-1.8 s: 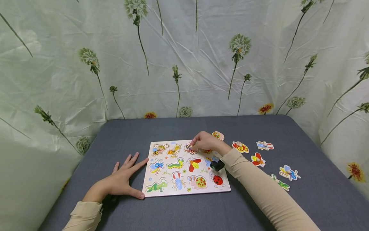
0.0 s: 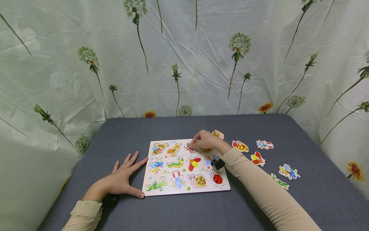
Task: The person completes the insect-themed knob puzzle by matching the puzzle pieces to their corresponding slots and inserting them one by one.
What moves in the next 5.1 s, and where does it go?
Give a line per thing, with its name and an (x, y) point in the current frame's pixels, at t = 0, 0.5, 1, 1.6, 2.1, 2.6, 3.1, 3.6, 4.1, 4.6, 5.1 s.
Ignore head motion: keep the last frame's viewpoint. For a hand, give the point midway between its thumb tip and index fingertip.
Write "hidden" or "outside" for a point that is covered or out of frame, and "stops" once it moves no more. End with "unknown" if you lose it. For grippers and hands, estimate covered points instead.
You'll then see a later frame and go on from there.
right hand: (189, 148) (193, 143) (201, 134) (216, 133) (231, 134) (236, 141) (237, 145) (238, 146) (238, 143) stops

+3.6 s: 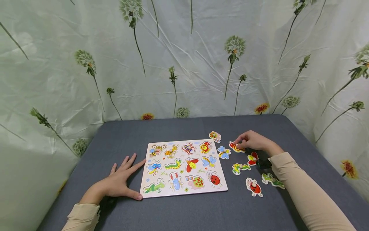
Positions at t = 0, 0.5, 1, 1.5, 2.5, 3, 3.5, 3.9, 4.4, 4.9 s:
red and yellow bug puzzle piece: (237, 146) (236, 143) (236, 141) (236, 141) (231, 140) (226, 140) (220, 141) (215, 142) (208, 145) (206, 146)
right hand: (234, 146) (234, 143) (235, 142) (235, 141) (231, 140) (226, 140) (220, 141) (216, 143) (210, 145) (207, 146)

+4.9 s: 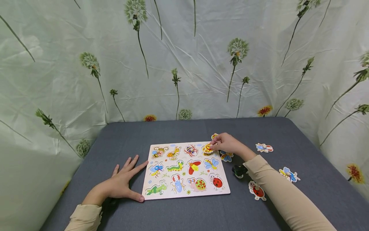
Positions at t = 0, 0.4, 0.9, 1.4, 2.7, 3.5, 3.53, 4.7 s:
right hand: (209, 148) (207, 149) (206, 150) (207, 150) (207, 150) (214, 147) (216, 147) (252, 152)

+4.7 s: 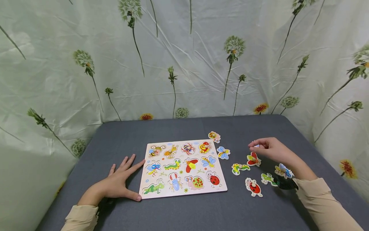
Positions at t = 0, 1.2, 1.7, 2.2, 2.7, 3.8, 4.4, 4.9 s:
blue-headed fly puzzle piece: (284, 171) (284, 171) (283, 170) (283, 170) (283, 169) (282, 166) (281, 166) (278, 164)
right hand: (249, 150) (279, 166) (281, 171) (283, 173) (283, 171) (282, 168) (281, 168) (278, 165)

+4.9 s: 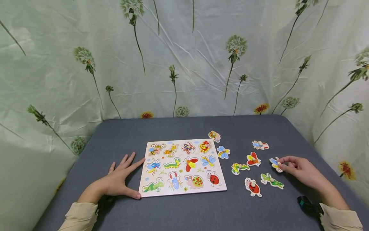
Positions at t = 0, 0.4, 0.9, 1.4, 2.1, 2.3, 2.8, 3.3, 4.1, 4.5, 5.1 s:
blue-headed fly puzzle piece: (277, 164) (271, 160) (253, 149) (244, 145) (232, 145) (228, 145) (221, 145) (212, 147) (197, 150) (189, 152) (180, 156)
right hand: (278, 166) (271, 162) (253, 152) (243, 147) (231, 147) (228, 146) (219, 146) (210, 148) (195, 151) (187, 154) (177, 158)

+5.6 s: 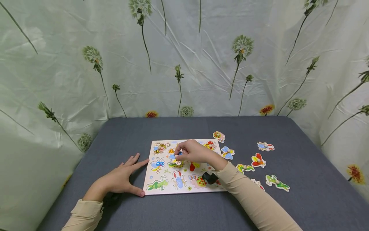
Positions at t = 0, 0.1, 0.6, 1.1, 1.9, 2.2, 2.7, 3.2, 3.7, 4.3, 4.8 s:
blue-headed fly puzzle piece: (176, 158) (174, 158) (166, 162) (159, 165) stops
right hand: (173, 160) (172, 160) (163, 163) (157, 166) (154, 168) (155, 168) (155, 168) (162, 165) (172, 162) (186, 160) (203, 156)

